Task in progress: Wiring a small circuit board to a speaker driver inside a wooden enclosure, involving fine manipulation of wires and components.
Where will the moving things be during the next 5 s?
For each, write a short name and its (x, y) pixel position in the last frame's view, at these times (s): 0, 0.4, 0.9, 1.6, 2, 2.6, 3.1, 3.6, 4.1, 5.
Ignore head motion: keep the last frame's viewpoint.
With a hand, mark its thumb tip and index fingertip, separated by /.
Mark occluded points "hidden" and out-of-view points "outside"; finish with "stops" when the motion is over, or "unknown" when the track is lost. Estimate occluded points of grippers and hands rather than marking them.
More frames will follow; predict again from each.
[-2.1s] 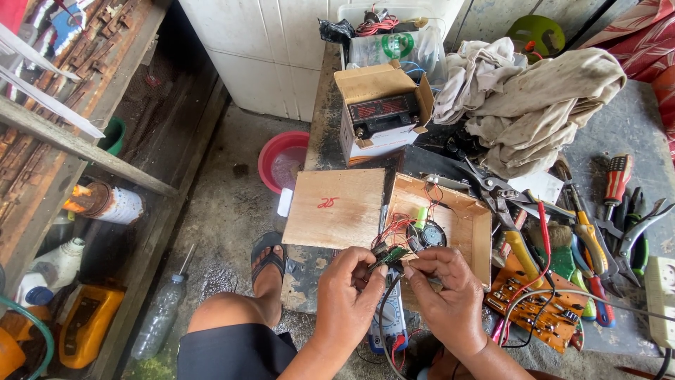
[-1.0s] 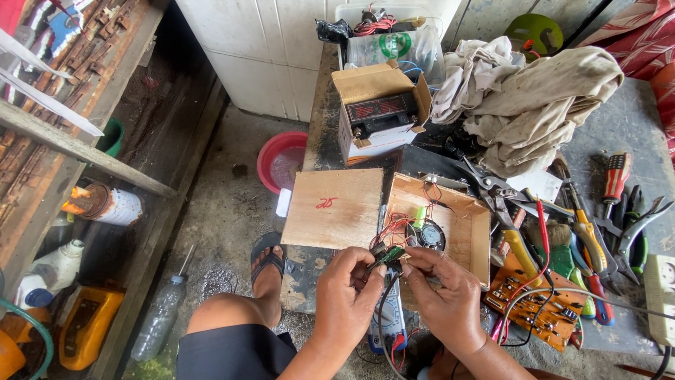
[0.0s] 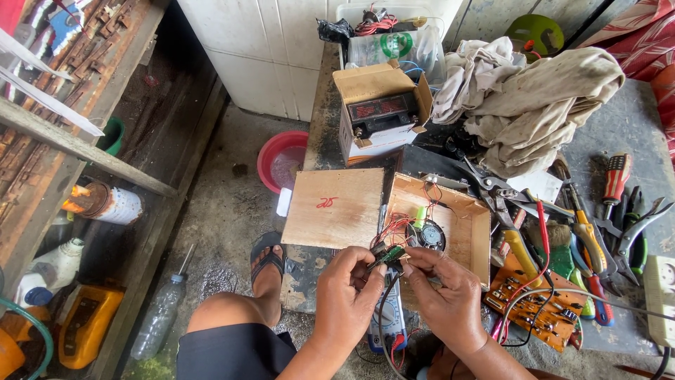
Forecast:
right hand: (408, 273)/(408, 253) (407, 273)/(409, 254) (408, 272)/(409, 254) (408, 273)/(409, 255) (407, 272)/(408, 255) (408, 272)/(408, 255) (412, 283)/(407, 274) (399, 292)/(401, 281) (391, 297)/(394, 289) (407, 278)/(415, 265)

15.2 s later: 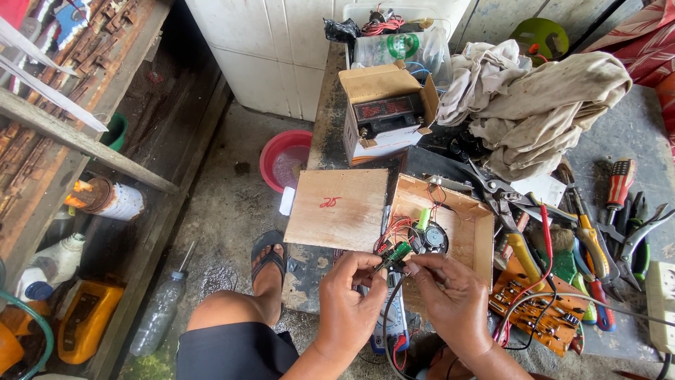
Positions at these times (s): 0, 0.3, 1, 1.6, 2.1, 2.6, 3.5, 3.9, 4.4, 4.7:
left hand: (382, 280)/(384, 265) (383, 280)/(384, 267) (388, 283)/(388, 273) (386, 281)/(387, 268) (384, 280)/(385, 267) (384, 281)/(385, 268) (382, 274)/(377, 259) (381, 267)/(375, 253) stops
right hand: (412, 271)/(411, 262) (413, 278)/(414, 266) (421, 290)/(405, 254) (419, 277)/(432, 241) (417, 276)/(432, 245) (416, 273)/(429, 246) (411, 283)/(424, 256) (409, 285)/(420, 266) (409, 283)/(412, 278) (409, 282)/(410, 278)

